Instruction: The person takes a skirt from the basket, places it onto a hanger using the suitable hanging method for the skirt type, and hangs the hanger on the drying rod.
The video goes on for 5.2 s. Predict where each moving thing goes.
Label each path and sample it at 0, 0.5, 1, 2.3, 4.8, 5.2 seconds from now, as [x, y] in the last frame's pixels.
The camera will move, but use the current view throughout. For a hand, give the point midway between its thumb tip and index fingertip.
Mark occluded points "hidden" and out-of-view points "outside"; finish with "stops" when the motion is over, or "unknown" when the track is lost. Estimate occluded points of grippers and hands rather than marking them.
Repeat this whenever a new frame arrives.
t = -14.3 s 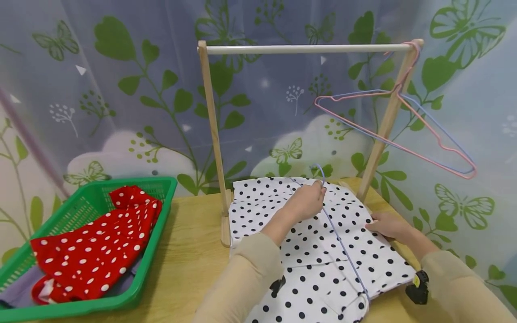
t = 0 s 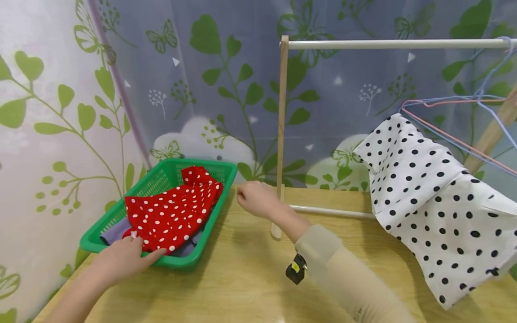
red skirt with white polka dots: [174, 214] [174, 214] [169, 212] [234, 167] [285, 260] [287, 258]
left hand: [162, 243] [156, 243] [152, 249] [149, 250] [150, 246] [170, 243]
right hand: [242, 196] [219, 186] [218, 181] [262, 91] [335, 283] [319, 240]

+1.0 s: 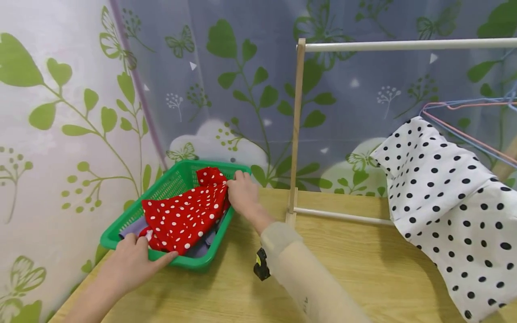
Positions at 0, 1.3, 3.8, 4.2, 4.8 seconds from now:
red skirt with white polka dots: [187, 214] [255, 172] [300, 265] [303, 264] [309, 266]
left hand: [168, 248] [165, 249] [166, 245] [185, 243] [272, 269]
right hand: [231, 183] [278, 94] [350, 291] [334, 245] [311, 231]

